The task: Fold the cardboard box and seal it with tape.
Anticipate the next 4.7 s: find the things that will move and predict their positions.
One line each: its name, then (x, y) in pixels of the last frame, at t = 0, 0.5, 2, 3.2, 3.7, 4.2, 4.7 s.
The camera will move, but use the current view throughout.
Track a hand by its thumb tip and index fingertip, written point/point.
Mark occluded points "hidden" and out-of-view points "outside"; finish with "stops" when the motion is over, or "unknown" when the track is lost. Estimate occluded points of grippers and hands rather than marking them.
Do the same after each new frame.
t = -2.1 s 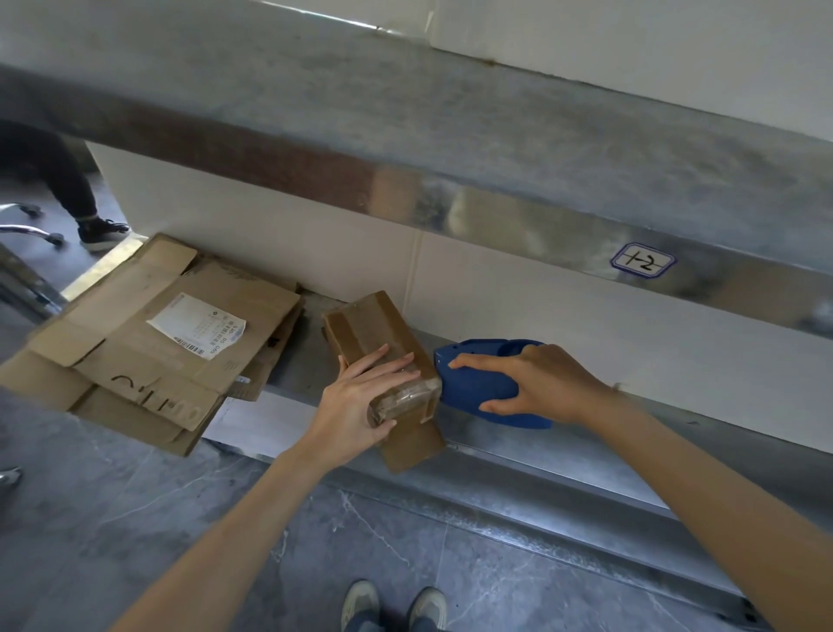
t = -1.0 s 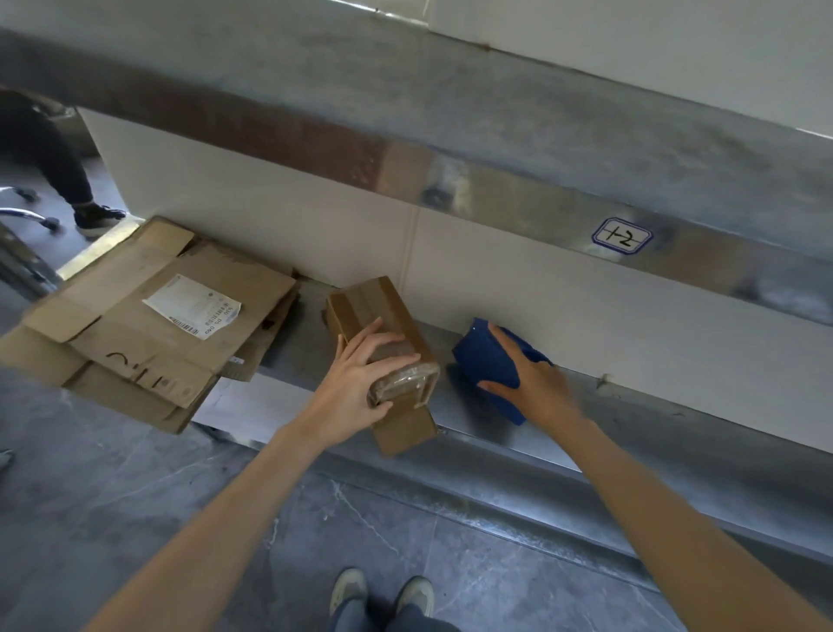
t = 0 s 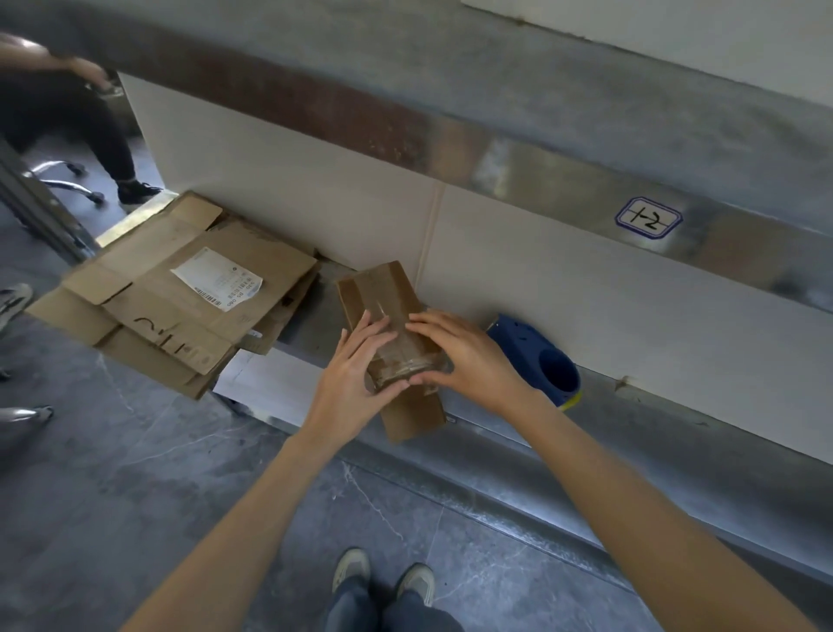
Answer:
left hand: (410, 381)/(395, 331) (399, 376)/(395, 326) (385, 370)/(390, 325) (403, 389)/(390, 322) (409, 379)/(390, 318) (407, 372)/(391, 319) (396, 392)/(387, 316)
right hand: (411, 380)/(408, 320) (421, 369)/(412, 322) (436, 347)/(432, 306) (436, 373)/(433, 304) (428, 377)/(420, 320) (418, 372)/(420, 325) (436, 373)/(419, 320)

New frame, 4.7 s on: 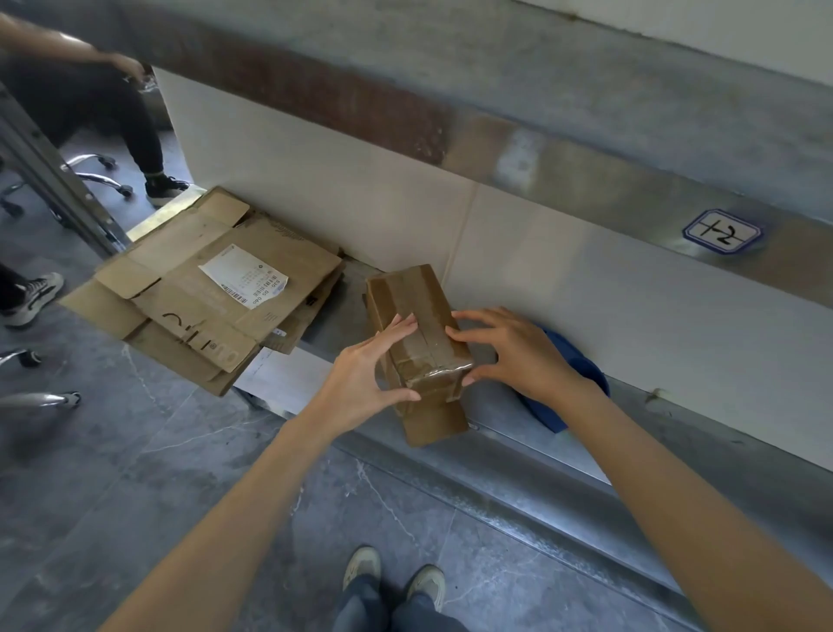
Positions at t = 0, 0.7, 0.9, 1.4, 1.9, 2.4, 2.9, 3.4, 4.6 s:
small brown cardboard box: (419, 339) (438, 331) (440, 329) (437, 321) (433, 317) (428, 321) (417, 329) (376, 346) (459, 350)
left hand: (422, 398)/(415, 319) (442, 371)/(430, 305) (441, 373)/(434, 320) (437, 374)/(428, 328) (438, 372)/(429, 328) (405, 354)/(390, 308) (382, 373)/(370, 296) (359, 395)/(347, 330) (449, 387)/(423, 344)
right hand: (463, 379)/(447, 324) (494, 355)/(473, 311) (456, 334)/(460, 300) (431, 349)/(450, 300) (427, 321)/(451, 288) (432, 328)/(456, 288) (451, 360)/(463, 312) (437, 362)/(451, 306) (452, 349)/(453, 316)

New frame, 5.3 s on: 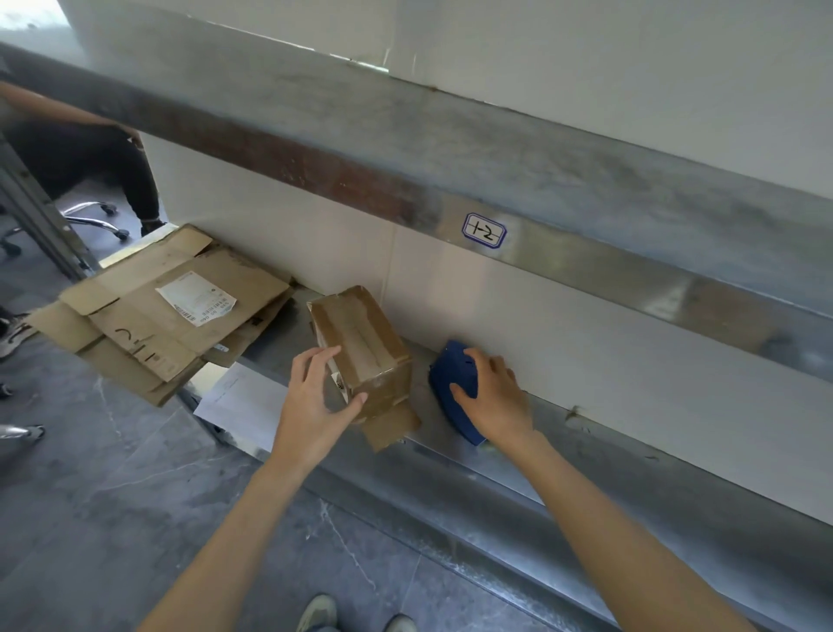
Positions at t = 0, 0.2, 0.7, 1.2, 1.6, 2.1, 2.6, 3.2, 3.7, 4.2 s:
blue tape dispenser: (469, 392) (469, 392) (474, 389) (475, 381) (462, 353) (414, 379) (404, 412) (409, 401) (457, 401) (449, 399)
left hand: (365, 395)/(342, 349) (361, 393)/(335, 343) (359, 394)/(332, 341) (346, 399)/(325, 352) (344, 373)/(331, 335) (345, 350)/(366, 330) (343, 392)/(363, 381) (340, 379)/(347, 361) (345, 391)/(341, 363) (344, 388)/(348, 356)
right hand: (456, 382)/(467, 351) (456, 383)/(466, 346) (460, 404)/(467, 353) (470, 394)/(469, 343) (454, 349)/(461, 299) (409, 396)/(388, 346) (402, 428)/(370, 381) (406, 418)/(374, 371) (448, 420)/(418, 382) (440, 417)/(411, 379)

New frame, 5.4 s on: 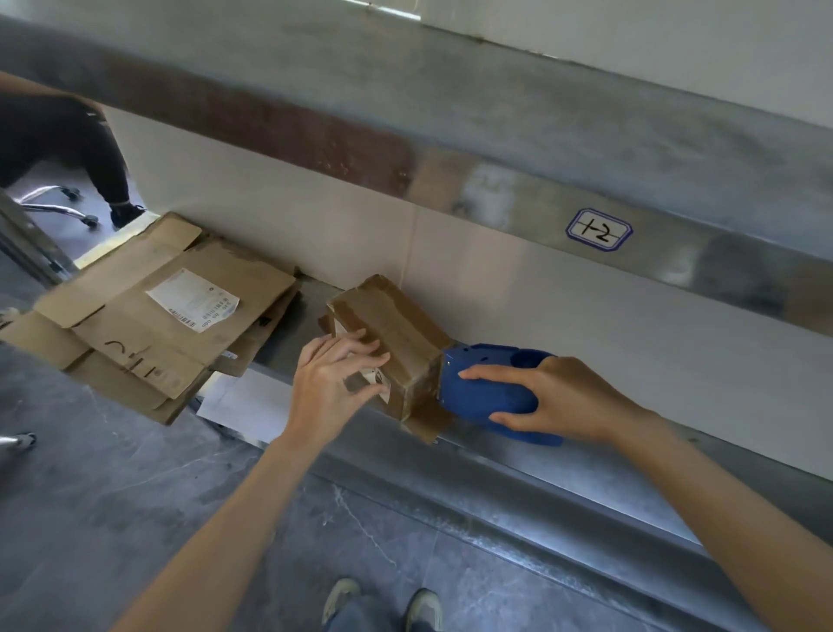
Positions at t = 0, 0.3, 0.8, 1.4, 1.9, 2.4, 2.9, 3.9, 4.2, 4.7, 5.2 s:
small brown cardboard box: (388, 349) (380, 344) (371, 338) (366, 335) (370, 334) (362, 341) (357, 339) (360, 335) (356, 331) (361, 340) (357, 343)
blue tape dispenser: (501, 392) (493, 383) (489, 390) (490, 391) (496, 394) (465, 405) (456, 385) (475, 356) (465, 354) (461, 345) (485, 378)
left hand: (389, 387)/(384, 358) (391, 381)/(384, 356) (389, 376)/(388, 356) (398, 382)/(386, 359) (425, 414)/(430, 337) (386, 411)/(413, 350) (371, 410)/(405, 353) (375, 412)/(405, 353) (376, 408)/(404, 353) (376, 410)/(407, 354) (375, 413)/(398, 353)
right hand: (490, 408)/(465, 366) (490, 402)/(462, 362) (488, 407)/(461, 362) (491, 411)/(463, 363) (492, 411)/(465, 360) (462, 431)/(431, 383) (459, 414)/(423, 371) (467, 375)/(438, 338) (454, 374)/(425, 335) (444, 365)/(417, 328) (475, 399)/(468, 354)

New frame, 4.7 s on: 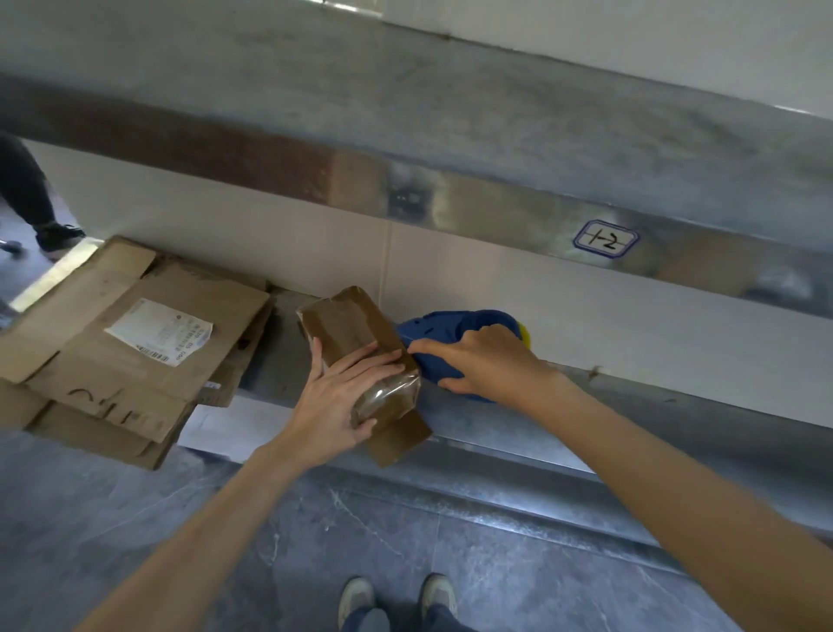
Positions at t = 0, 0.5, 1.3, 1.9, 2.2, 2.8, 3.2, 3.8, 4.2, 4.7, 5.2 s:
blue tape dispenser: (459, 349) (484, 374) (497, 368) stops
left hand: (377, 420)/(401, 361) (375, 424)/(392, 361) (389, 408)/(364, 359) (379, 407)/(365, 366) (381, 407)/(365, 368) (381, 407)/(366, 369) (379, 396)/(366, 368) (358, 393)/(363, 366) (355, 400)/(365, 366) (345, 403)/(361, 368) (379, 399)/(366, 365)
right hand: (439, 367)/(408, 333) (471, 394)/(459, 350) (410, 394)/(398, 341) (424, 379)/(392, 344) (426, 369)/(395, 335) (416, 364)/(394, 312) (387, 393)/(376, 344) (403, 368)/(379, 342) (409, 367)/(382, 340) (416, 357)/(378, 338) (396, 375)/(377, 337)

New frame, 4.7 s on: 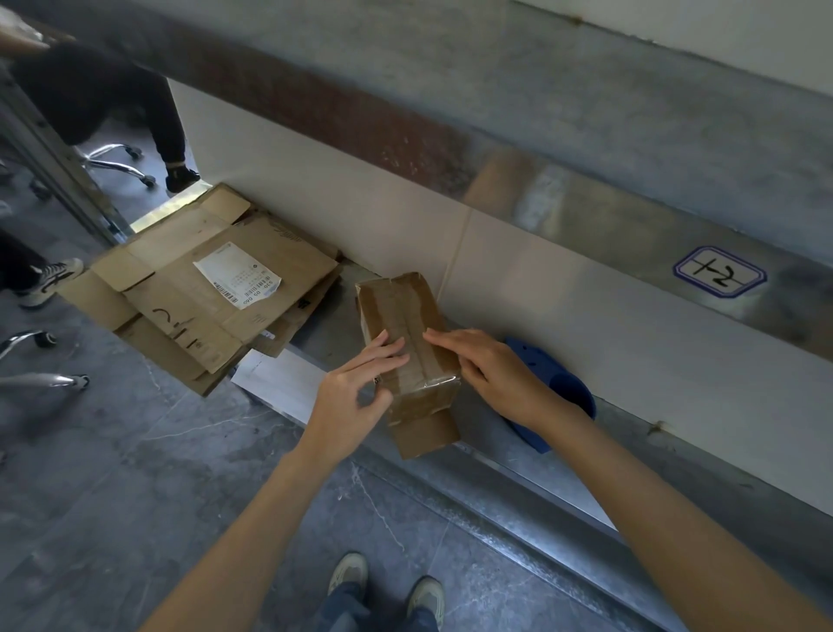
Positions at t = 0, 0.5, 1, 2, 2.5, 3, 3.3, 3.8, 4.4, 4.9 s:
left hand: (380, 384)/(404, 354) (413, 390)/(409, 353) (411, 400)/(404, 353) (409, 380)/(405, 314) (396, 366)/(385, 309) (399, 381)/(395, 294) (399, 378)/(394, 299) (393, 378)/(400, 301) (403, 371)/(400, 296) (395, 371)/(402, 295)
right hand: (461, 358)/(428, 329) (436, 371)/(427, 328) (436, 395)/(425, 337) (462, 371)/(449, 322) (451, 354)/(461, 324) (422, 345)/(454, 323) (417, 343)/(453, 320) (412, 348)/(454, 315) stops

